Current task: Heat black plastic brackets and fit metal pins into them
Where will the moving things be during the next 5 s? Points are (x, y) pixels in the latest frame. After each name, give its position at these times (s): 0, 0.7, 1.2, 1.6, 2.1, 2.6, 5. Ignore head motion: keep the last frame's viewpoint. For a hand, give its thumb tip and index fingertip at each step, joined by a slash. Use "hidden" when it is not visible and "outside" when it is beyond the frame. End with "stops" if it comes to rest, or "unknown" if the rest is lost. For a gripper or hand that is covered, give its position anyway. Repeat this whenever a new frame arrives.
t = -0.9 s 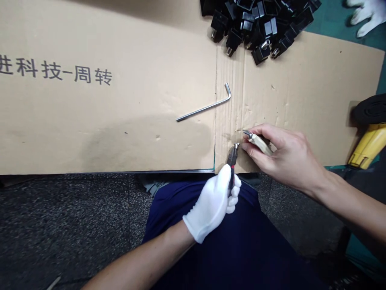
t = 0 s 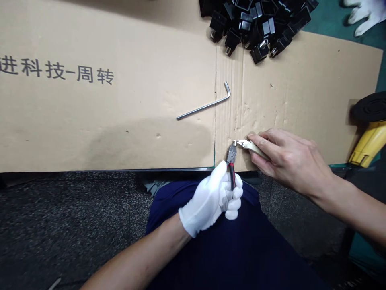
red and black handled pliers: (231, 164) (231, 164) (230, 163) (229, 163) (227, 165) (229, 166) outside
left hand: (222, 160)/(239, 184) (224, 161)/(239, 184) (223, 162)/(241, 185) (222, 163)/(239, 184) (221, 163)/(234, 188) (223, 161)/(236, 187) outside

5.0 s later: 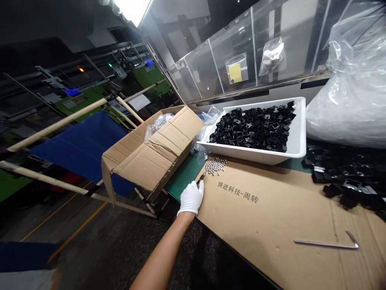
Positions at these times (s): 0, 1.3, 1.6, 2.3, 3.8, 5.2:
red and black handled pliers: (200, 180) (197, 169) (225, 172) (343, 186) outside outside
left hand: (202, 183)/(198, 187) (200, 174)/(191, 171) unknown

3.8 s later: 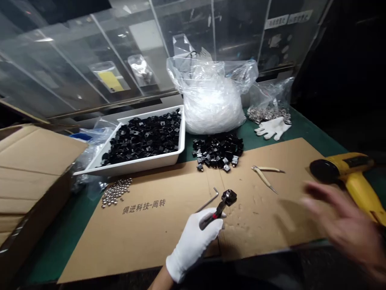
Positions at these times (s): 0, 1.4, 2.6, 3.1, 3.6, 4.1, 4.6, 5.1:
red and black handled pliers: (217, 213) (236, 244) (220, 220) (203, 211) (193, 188) (195, 194) stops
black plastic bracket with pin: (229, 197) (251, 226) (231, 204) (212, 195) (199, 178) (205, 182) stops
yellow heat gun: (349, 173) (349, 173) hidden hidden hidden (293, 205) (291, 208) (292, 208)
left hand: (223, 221)/(225, 225) (237, 252)/(248, 266) (224, 223)/(225, 224) (207, 212)/(212, 214) (195, 193)/(199, 192) (200, 196)/(201, 193) stops

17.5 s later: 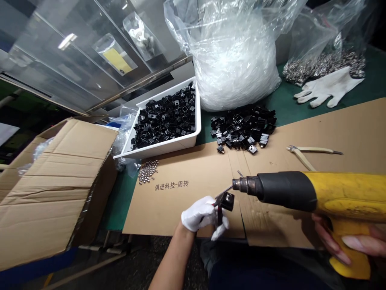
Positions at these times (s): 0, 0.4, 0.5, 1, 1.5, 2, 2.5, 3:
red and black handled pliers: (218, 212) (217, 186) (220, 186) (226, 187) stops
black plastic bracket with pin: (227, 201) (222, 169) (223, 170) (230, 172) (233, 172) stops
left hand: (214, 207)/(225, 227) (223, 188)/(218, 188) (225, 188)/(219, 187) (230, 189)/(222, 187) (232, 190)/(223, 187) stops

